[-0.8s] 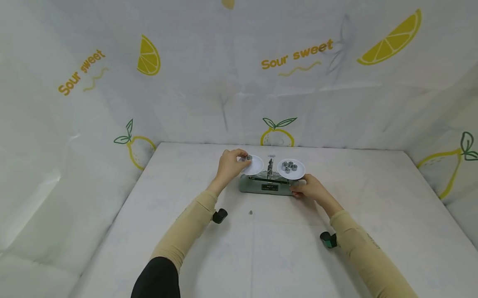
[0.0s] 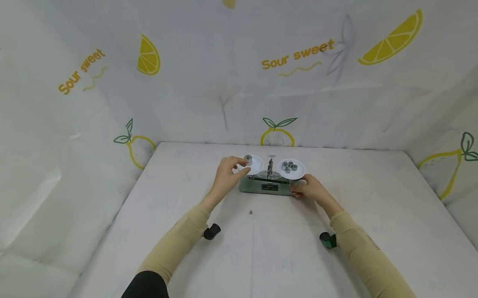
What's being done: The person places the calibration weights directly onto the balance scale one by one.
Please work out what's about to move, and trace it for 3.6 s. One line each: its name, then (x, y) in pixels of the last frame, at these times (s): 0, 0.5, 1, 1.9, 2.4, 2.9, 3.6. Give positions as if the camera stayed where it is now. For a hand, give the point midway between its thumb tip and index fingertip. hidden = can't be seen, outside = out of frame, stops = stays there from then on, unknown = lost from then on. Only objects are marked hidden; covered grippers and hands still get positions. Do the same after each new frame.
small silver calibration weight: (251, 212) (251, 212) (251, 212) (250, 211) (248, 198) (244, 173) (248, 164)
left hand: (254, 167) (256, 191) (256, 206) (256, 211) (254, 198) (250, 173) (254, 165)

